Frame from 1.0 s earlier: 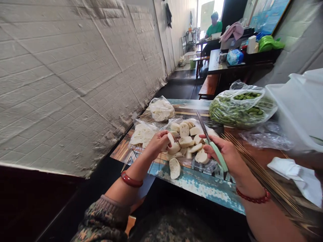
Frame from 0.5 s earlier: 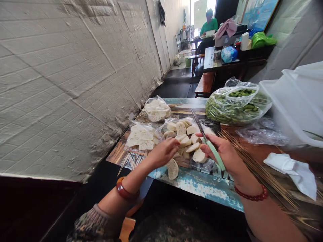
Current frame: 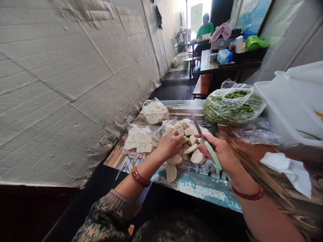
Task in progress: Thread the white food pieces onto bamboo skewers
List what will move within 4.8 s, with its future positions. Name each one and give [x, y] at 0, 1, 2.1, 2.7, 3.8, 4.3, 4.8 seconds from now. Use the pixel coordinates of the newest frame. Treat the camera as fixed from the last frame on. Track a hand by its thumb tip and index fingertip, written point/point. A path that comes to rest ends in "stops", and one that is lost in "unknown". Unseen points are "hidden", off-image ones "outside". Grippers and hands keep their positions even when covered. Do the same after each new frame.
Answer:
green-handled scissors: [205, 143] [200, 150] [192, 157] [192, 157] [192, 155] [194, 156] [195, 158]
white bun slice: [180, 136] [166, 136] [163, 135] [166, 136] [162, 138] [166, 137] [171, 140]
left hand: [181, 144]/[185, 141] [165, 136]/[167, 130] [165, 140]/[162, 131] [166, 142]/[163, 134] [161, 143]/[160, 134] [164, 142]/[162, 134] [170, 145]/[169, 140]
right hand: [196, 146]/[194, 137] [192, 154]/[189, 143] [189, 168]/[187, 141] [188, 168]/[186, 142] [189, 162]/[186, 148] [190, 168]/[187, 143] [190, 170]/[188, 143]

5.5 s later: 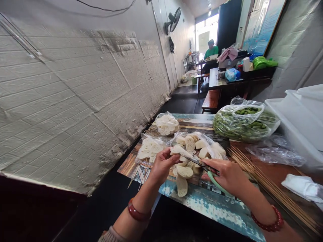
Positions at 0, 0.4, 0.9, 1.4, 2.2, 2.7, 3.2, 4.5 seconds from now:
green-handled scissors: [206, 169] [205, 171] [207, 171] [208, 172] [206, 172] [207, 173] [204, 172] [214, 159]
white bun slice: [181, 152] [182, 152] [185, 153] [186, 155] [185, 157] [188, 160] [185, 159] [170, 161]
left hand: [181, 156]/[181, 152] [180, 155]/[178, 149] [183, 156]/[181, 153] [185, 157]/[184, 155] [183, 157]/[182, 156] [186, 158]/[186, 161] [184, 157]/[185, 160] [174, 159]/[173, 151]
right hand: [204, 175]/[200, 163] [202, 179]/[198, 159] [204, 182]/[199, 156] [203, 180]/[198, 161] [201, 180]/[198, 161] [202, 181]/[197, 162] [200, 178]/[199, 172] [205, 162]/[205, 156]

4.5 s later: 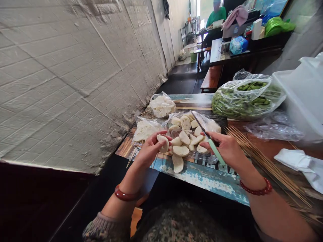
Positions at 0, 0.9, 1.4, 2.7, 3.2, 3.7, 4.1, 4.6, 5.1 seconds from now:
green-handled scissors: [208, 138] [215, 137] [217, 135] [232, 139] [240, 148] [239, 149] [244, 156] [199, 144] [202, 163]
white bun slice: [164, 143] [165, 171] [165, 185] hidden hidden hidden hidden hidden hidden
white bun slice: hidden hidden hidden hidden [203, 128] [197, 127] [183, 127] [186, 143] [170, 136]
left hand: [167, 140]/[167, 133] [206, 146]/[208, 149] [164, 186]/[169, 178] [206, 146]/[202, 143] [206, 131]/[202, 131] [194, 127]/[195, 126] [184, 134]/[185, 125] [182, 150]/[183, 135] [166, 140]/[169, 128]
right hand: [200, 141]/[200, 136] [212, 135]/[214, 122] [219, 136]/[217, 127] [228, 139]/[229, 130] [233, 149]/[239, 140] [232, 151]/[240, 142] [225, 154]/[236, 142] [189, 148]/[195, 136] [192, 168]/[195, 148]

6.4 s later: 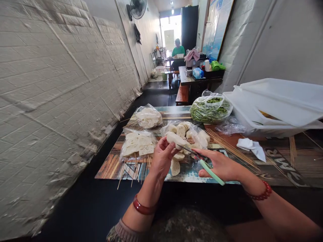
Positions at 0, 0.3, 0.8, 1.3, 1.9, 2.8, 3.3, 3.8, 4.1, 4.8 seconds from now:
white bun slice: [177, 141] [177, 141] [175, 143] [176, 143] [177, 143] [180, 142] [177, 143] [179, 144] [179, 145] [181, 146]
left hand: [176, 143]/[172, 137] [177, 142]/[172, 139] [175, 144]/[171, 143] [177, 144]/[172, 144] [178, 144]/[174, 145] [176, 140]/[174, 140] [175, 141]/[172, 140] [177, 143]/[174, 140] [177, 144]/[175, 141] [180, 145]/[177, 144]
right hand: [199, 174]/[192, 150] [200, 174]/[192, 155] [198, 177]/[192, 168] [196, 179]/[190, 164] [195, 173]/[192, 167] [200, 174]/[194, 159] [201, 177]/[195, 160] [201, 176]/[195, 158] stops

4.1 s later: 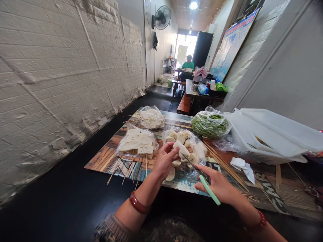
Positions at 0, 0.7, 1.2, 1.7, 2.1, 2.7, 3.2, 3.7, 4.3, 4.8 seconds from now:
green-handled scissors: [200, 175] [199, 174] [201, 173] [199, 172] [200, 171] [202, 169] [202, 168] [202, 167] [200, 167] [195, 167]
left hand: [181, 147]/[177, 145] [184, 149]/[180, 149] [184, 150]/[179, 149] [183, 150]/[180, 151] [184, 150]/[180, 152] [183, 150]/[178, 151] [183, 149]/[181, 152] [183, 149]/[179, 152] [181, 152]/[177, 144] [179, 150]/[173, 137]
right hand: [196, 184]/[193, 166] [195, 184]/[190, 165] [197, 182]/[191, 166] [194, 179]/[190, 171] [195, 179]/[190, 166] [195, 175]/[189, 168] [196, 175]/[190, 168] [195, 172]/[192, 168] [195, 176]/[191, 164] [189, 173]/[186, 168]

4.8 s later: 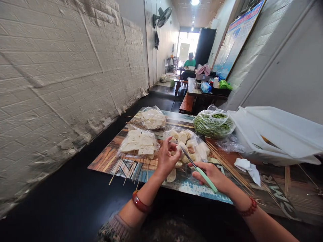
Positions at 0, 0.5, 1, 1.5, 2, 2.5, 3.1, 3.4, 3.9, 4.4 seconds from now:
green-handled scissors: [197, 168] [198, 168] [214, 146] [212, 141] [202, 149] [211, 143] [213, 139] [215, 148] [201, 154] [200, 153]
white bun slice: [182, 148] [182, 150] [171, 153] [185, 176] hidden hidden hidden hidden hidden hidden
left hand: [180, 151]/[174, 138] [179, 151]/[174, 138] [177, 150]/[176, 146] [181, 185]/[189, 171] [178, 147]/[181, 139] [189, 136]/[186, 133] [185, 128]/[183, 125] [181, 126]/[179, 126] [185, 134]/[181, 128] [183, 135]/[178, 129]
right hand: [190, 174]/[188, 170] [191, 173]/[189, 172] [211, 145]/[204, 143] [208, 141]/[202, 138] [199, 150]/[200, 139] [209, 142]/[208, 136] [210, 139]/[211, 134] [209, 147]/[209, 135] [198, 160]/[194, 144] [199, 161]/[195, 143]

